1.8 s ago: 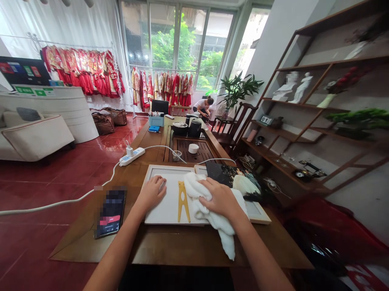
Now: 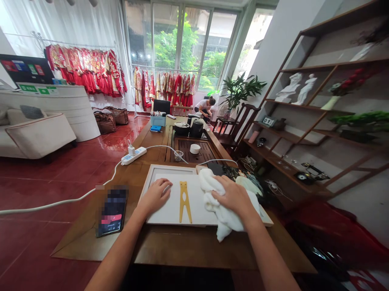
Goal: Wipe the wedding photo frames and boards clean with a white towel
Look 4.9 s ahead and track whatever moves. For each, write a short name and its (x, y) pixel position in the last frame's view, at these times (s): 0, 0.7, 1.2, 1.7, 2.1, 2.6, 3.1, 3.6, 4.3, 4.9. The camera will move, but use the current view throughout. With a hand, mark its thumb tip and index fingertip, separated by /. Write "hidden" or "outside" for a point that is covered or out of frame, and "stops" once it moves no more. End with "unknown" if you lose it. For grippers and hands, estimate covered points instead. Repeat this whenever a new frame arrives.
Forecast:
white towel: (224, 205) (200, 221) (210, 205) (205, 204) (219, 202) (225, 226) (211, 198) (221, 224) (214, 209) (213, 208)
right hand: (215, 191)/(212, 179) (192, 217)/(183, 202) (201, 194)/(196, 180) (197, 196)/(192, 184) (210, 187)/(207, 177) (210, 212)/(202, 200) (198, 184)/(197, 174) (207, 211)/(201, 198) (201, 195)/(199, 184) (200, 191)/(200, 183)

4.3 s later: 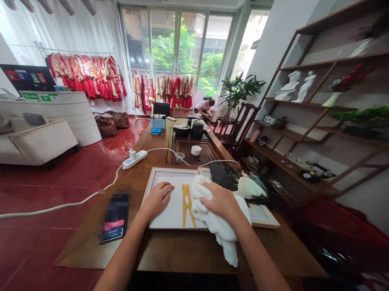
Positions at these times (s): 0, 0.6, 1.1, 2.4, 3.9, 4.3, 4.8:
white towel: (218, 213) (217, 212) (222, 220) (201, 207) (217, 202) (222, 222) (217, 203)
right hand: (204, 198)/(202, 187) (203, 194)/(202, 186) (206, 205)/(202, 193) (189, 200)/(186, 190) (205, 188)/(203, 178) (209, 209)/(203, 198) (202, 191)/(200, 181)

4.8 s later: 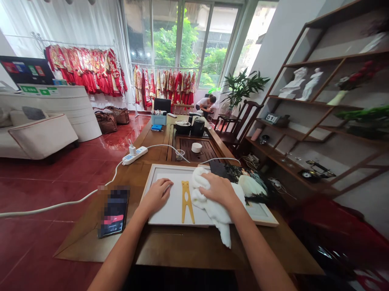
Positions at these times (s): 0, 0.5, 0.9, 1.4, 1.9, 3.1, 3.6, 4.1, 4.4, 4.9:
white towel: (216, 200) (217, 200) (197, 206) (204, 193) (204, 199) (212, 203) (210, 210) (208, 214) (215, 207) (214, 203)
right hand: (201, 188)/(200, 179) (203, 186)/(202, 175) (181, 197)/(181, 185) (188, 181)/(189, 174) (191, 188)/(190, 179) (199, 193)/(196, 182) (200, 201)/(195, 189) (196, 212)/(189, 198) (205, 195)/(201, 184) (203, 193)/(200, 182)

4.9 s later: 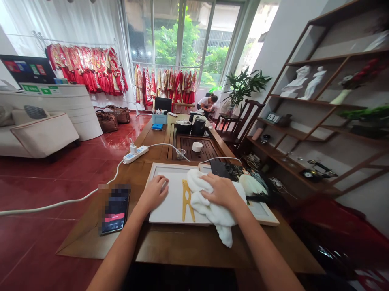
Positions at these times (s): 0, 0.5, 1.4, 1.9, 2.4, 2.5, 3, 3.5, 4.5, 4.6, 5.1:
white towel: (215, 202) (221, 203) (217, 197) (227, 219) (219, 199) (220, 203) (226, 216) (218, 204) (215, 201) (218, 207) (207, 215)
right hand: (204, 192)/(200, 180) (209, 190)/(207, 180) (206, 183)/(206, 173) (213, 203)/(210, 191) (206, 184)/(207, 175) (207, 188)/(208, 178) (210, 198)/(209, 187) (205, 189)/(205, 179) (201, 187)/(201, 177) (202, 193)/(202, 183) (194, 207)/(189, 193)

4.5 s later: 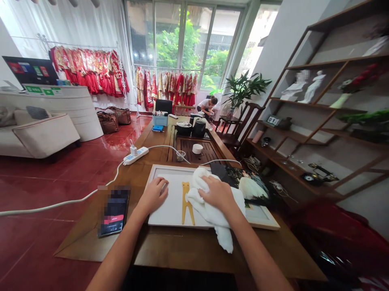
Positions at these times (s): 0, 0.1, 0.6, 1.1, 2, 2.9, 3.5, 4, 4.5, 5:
white towel: (215, 204) (217, 210) (206, 218) (209, 208) (214, 204) (214, 204) (199, 224) (202, 200) (201, 215) (204, 211)
right hand: (201, 189)/(201, 179) (202, 196)/(202, 185) (194, 209)/(189, 195) (195, 196)/(193, 186) (200, 191)/(199, 182) (198, 192)/(198, 183) (180, 223)/(179, 212) (186, 189)/(187, 181) (186, 206)/(185, 196) (187, 202)/(186, 192)

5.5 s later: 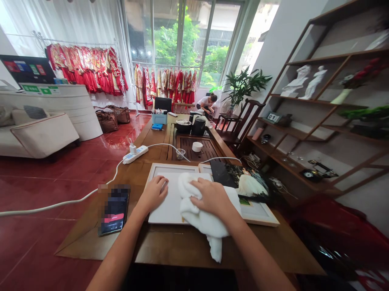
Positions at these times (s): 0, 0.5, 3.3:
left hand: (166, 187)/(170, 183) (167, 187)/(170, 183) (205, 224)/(212, 204)
right hand: (193, 197)/(192, 187) (206, 201)/(201, 187) unknown

